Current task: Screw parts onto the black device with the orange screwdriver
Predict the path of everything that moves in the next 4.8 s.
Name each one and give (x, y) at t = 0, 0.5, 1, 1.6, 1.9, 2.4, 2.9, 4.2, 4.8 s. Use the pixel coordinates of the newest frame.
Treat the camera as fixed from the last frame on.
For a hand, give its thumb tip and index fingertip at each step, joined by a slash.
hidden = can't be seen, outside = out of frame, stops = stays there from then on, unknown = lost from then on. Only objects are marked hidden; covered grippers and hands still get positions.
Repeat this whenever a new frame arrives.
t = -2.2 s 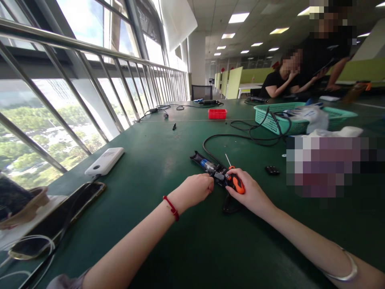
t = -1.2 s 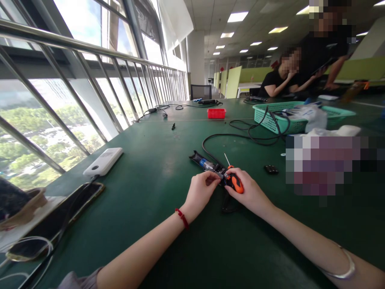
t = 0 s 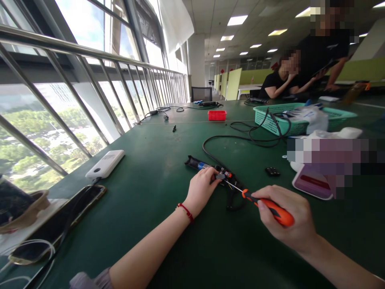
orange and black screwdriver: (265, 205) (263, 200) (261, 199) (261, 195) (259, 184) (258, 188) (259, 197) (259, 191) (257, 187)
left hand: (219, 179)/(218, 177) (217, 178)/(219, 173) (216, 179)/(218, 171) (215, 179)/(218, 171) (214, 179)/(218, 171) (220, 184)/(226, 177) (218, 185)/(224, 180) (207, 175)/(197, 171) (209, 177)/(207, 170)
right hand: (258, 202)/(254, 204) (259, 196)/(254, 198) (258, 196)/(253, 199) (260, 191)/(253, 190) (262, 189)/(263, 179) (265, 192)/(264, 180) (261, 194)/(258, 187) (260, 192)/(261, 182) (260, 192)/(263, 180)

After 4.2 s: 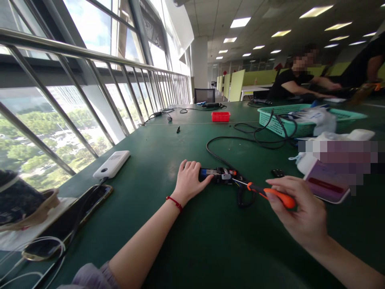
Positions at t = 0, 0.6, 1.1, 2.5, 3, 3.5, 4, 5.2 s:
orange and black screwdriver: (267, 193) (266, 189) (267, 195) (266, 192) (266, 192) (263, 186) (266, 188) (266, 193)
left hand: (212, 176)/(202, 172) (214, 179)/(212, 171) stops

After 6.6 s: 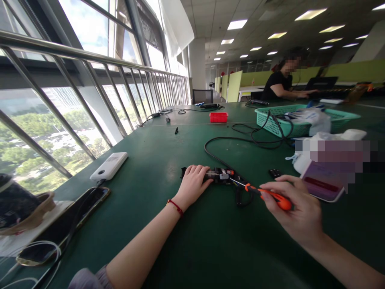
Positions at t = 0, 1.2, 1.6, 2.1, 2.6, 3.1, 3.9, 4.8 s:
orange and black screwdriver: (265, 193) (261, 186) (260, 185) (265, 190) (263, 184) (266, 191) stops
left hand: (212, 179)/(211, 171) (200, 165)/(193, 147) (158, 128)/(140, 108) unknown
right hand: (264, 193)/(265, 185) (264, 193)/(267, 181) (264, 193)/(269, 179) (265, 189)/(265, 183) (266, 188)/(270, 177) (264, 190)/(262, 183) (266, 189)/(258, 191) (262, 191)/(259, 184)

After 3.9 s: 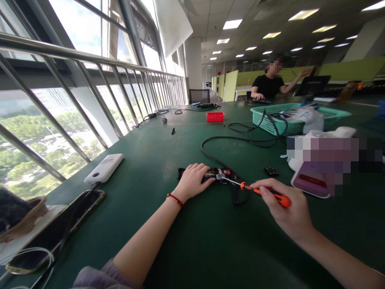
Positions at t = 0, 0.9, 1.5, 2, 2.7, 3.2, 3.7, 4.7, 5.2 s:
orange and black screwdriver: (262, 192) (260, 192) (258, 190) (254, 200) (239, 211) (238, 212) (238, 212) (246, 190) (245, 190)
black corded device with blue band: (209, 174) (210, 174) (208, 179) (205, 181) (176, 172) (123, 164) (125, 164) (212, 176) (211, 176)
left hand: (215, 179)/(210, 173) (215, 180)/(210, 173) (204, 187)/(207, 176) (202, 190)/(202, 179) (177, 178)/(172, 182) (124, 172)/(114, 170) (120, 173)/(114, 166) (180, 171)/(179, 163) (144, 170)/(144, 165)
right hand: (261, 188)/(253, 190) (257, 190)/(254, 184) (258, 198)/(262, 184) (252, 201)/(254, 188) (237, 221)/(224, 211) (236, 222)/(224, 212) (236, 222)/(223, 211) (240, 195)/(237, 182) (240, 197)/(236, 182)

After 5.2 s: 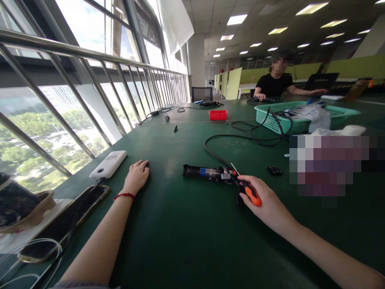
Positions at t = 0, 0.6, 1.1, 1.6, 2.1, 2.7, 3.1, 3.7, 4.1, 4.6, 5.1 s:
orange and black screwdriver: (248, 188) (248, 188) (247, 188) (248, 189) (242, 197) (242, 199) (242, 199) (242, 199) stops
tiny dark screw: hidden hidden hidden hidden hidden (209, 201) (209, 201) (209, 201) (209, 201) (210, 201) (217, 181)
left hand: (147, 167)/(147, 162) (153, 177)/(159, 175) (201, 199)/(208, 199) (205, 187)/(208, 188) (196, 181)/(198, 182) (210, 177)/(210, 177) (211, 175)/(214, 175) (209, 178)/(214, 177) (198, 180)/(205, 179) (208, 200)/(212, 203) (215, 183)/(219, 182)
right hand: (242, 195)/(238, 180) (242, 195)/(238, 181) (243, 195)/(238, 180) (243, 195)/(238, 181) (235, 207)/(228, 186) (238, 207)/(228, 188) (237, 207)/(227, 189) (238, 208)/(228, 189) (238, 209)/(227, 191) stops

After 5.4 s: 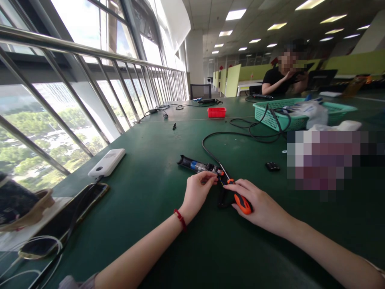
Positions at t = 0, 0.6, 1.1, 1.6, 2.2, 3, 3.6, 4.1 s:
orange and black screwdriver: (238, 197) (241, 195) (252, 201) (253, 201) (252, 201) (238, 159) (243, 166) (243, 168)
left hand: (215, 179)/(218, 178) (215, 177)/(210, 170) (206, 178)/(209, 170) (206, 179)/(209, 170) (206, 179)/(209, 170) (209, 176)/(211, 168) (207, 180)/(212, 167) (206, 180)/(212, 166)
right hand: (236, 206)/(224, 189) (236, 204)/(230, 192) (247, 203)/(238, 201) (249, 205)/(239, 202) (248, 203)/(238, 200) (241, 160)/(240, 155) (250, 169)/(243, 160) (248, 171)/(243, 163)

